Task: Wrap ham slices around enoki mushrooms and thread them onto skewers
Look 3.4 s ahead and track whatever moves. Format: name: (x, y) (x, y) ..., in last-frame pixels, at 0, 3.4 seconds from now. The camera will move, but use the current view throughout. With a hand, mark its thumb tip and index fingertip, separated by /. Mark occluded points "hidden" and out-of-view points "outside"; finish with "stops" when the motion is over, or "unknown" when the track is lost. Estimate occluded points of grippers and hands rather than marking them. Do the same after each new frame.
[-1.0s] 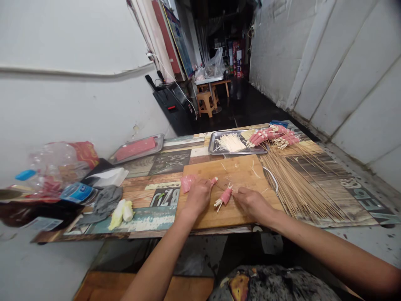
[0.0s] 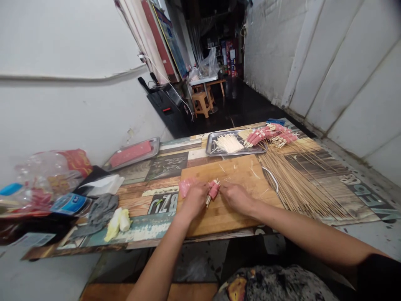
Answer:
ham and enoki roll: (214, 191) (246, 168)
right hand: (224, 193)/(219, 195) (239, 146)/(241, 145)

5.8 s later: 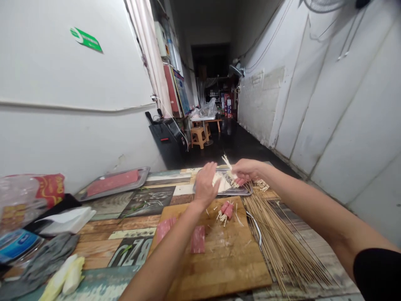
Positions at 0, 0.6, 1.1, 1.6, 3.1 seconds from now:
small bunch of enoki mushrooms: hidden (227, 191) (224, 200) (214, 195) (197, 240)
left hand: (217, 178)/(216, 164) (227, 196)/(226, 201) (221, 198)/(216, 209) (213, 198)/(219, 198) (196, 251)/(202, 244)

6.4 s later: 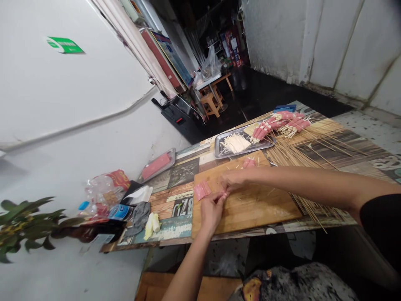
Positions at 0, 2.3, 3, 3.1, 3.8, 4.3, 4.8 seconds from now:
ham and enoki roll: (252, 164) (251, 166) (239, 201) (241, 200) (241, 201) (238, 200) (237, 199)
ham and enoki roll: (247, 163) (247, 165) (234, 197) (236, 197) (236, 197) (234, 195) (233, 195)
bamboo skewer: hidden (259, 165) (250, 199) stops
pink ham slice: (223, 196) (223, 189) stops
small bunch of enoki mushrooms: (224, 194) (226, 185) stops
left hand: (226, 194)/(225, 193) (224, 191)/(227, 184) (225, 189)/(229, 187) (226, 188)/(229, 189) (225, 188)/(229, 185) (226, 187)/(229, 192) (226, 187)/(230, 188)
right hand: (226, 193)/(228, 193) (257, 163)/(260, 164) (252, 198)/(251, 204) (255, 200)/(255, 204) (262, 207)/(249, 196) (256, 206)/(248, 197) (254, 204)/(249, 199)

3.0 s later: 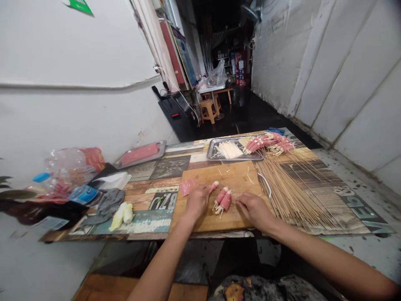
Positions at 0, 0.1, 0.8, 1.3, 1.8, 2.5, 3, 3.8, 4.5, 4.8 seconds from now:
ham and enoki roll: (226, 201) (227, 202) (227, 202) (224, 201) (224, 200) (217, 194) (219, 191) (230, 189) stops
ham and enoki roll: (221, 197) (222, 198) (222, 198) (221, 196) (220, 196) (214, 190) (215, 188) (226, 186) stops
bamboo skewer: (236, 201) (236, 200) (239, 202) (236, 202) (237, 201) (226, 195) (234, 195) (248, 194) stops
pink ham slice: (211, 188) (211, 188) (211, 186) (211, 186) (211, 186) (211, 186) (212, 185) (223, 184) stops
small bunch of enoki mushrooms: (215, 185) (215, 184) (215, 184) (215, 183) (215, 183) (214, 182) (214, 181) (224, 180) stops
left hand: (214, 188)/(217, 188) (215, 188)/(216, 190) (214, 187)/(217, 186) (216, 187)/(216, 193) (216, 186)/(218, 189) (212, 186)/(217, 191) (219, 193)/(218, 187) (232, 194)/(229, 182) stops
right hand: (238, 201)/(236, 207) (240, 204)/(239, 208) (245, 211)/(234, 199) (241, 209)/(234, 200) (239, 207)/(234, 203) (231, 202)/(228, 200) unknown

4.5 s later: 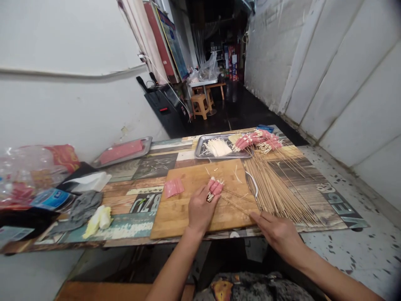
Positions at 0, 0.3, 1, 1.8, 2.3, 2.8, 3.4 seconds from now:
bamboo skewer: (238, 207) (237, 206) (237, 206) (235, 206) (233, 202) (228, 198) (225, 194)
right hand: (261, 220)/(251, 214) (260, 220)/(250, 213) (259, 221)/(250, 214) (256, 218)/(246, 212) (246, 211)/(239, 206) (240, 205)/(232, 203) (227, 198)/(226, 200)

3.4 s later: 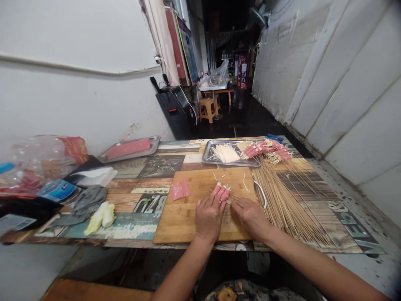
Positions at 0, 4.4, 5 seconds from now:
small bunch of enoki mushrooms: hidden (232, 140) (218, 156)
left hand: (224, 202)/(226, 190) (230, 160)/(230, 159) (219, 162)/(222, 149)
right hand: (234, 208)/(233, 211) (233, 147)/(237, 147) (221, 164)/(228, 161)

